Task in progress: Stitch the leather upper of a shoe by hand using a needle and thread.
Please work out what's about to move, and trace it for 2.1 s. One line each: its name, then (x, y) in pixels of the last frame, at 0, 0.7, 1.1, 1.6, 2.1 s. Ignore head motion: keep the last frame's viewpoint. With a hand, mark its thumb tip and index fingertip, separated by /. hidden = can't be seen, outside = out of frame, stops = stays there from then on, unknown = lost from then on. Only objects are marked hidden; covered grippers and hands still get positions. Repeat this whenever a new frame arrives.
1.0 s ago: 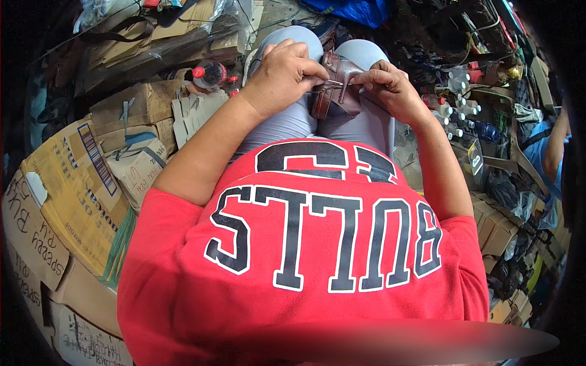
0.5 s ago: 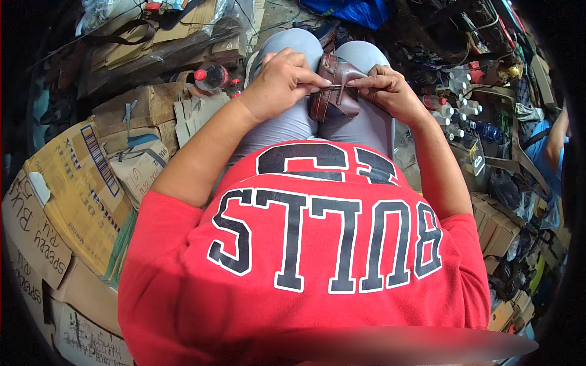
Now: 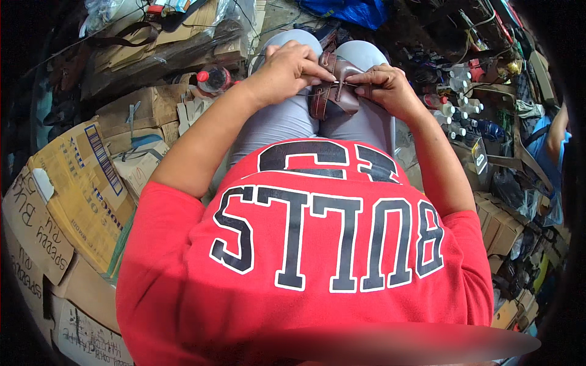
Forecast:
metal sewing needle: (337, 82) (340, 77) (359, 81) (394, 68) (434, 56)
metal sewing needle: (347, 83) (335, 77) (320, 77) (298, 55) (264, 26)
dark stitching thread: (328, 88) (329, 87) (337, 80) (338, 80) (321, 69)
left hand: (315, 81)/(327, 79) (330, 79)/(331, 73) (311, 80)/(311, 73) (290, 79)/(294, 79) (252, 5)/(262, 10)
right hand: (359, 91)/(350, 80) (345, 82)/(347, 75) (364, 84)/(363, 82) (377, 87)/(374, 84) (449, 50)/(436, 55)

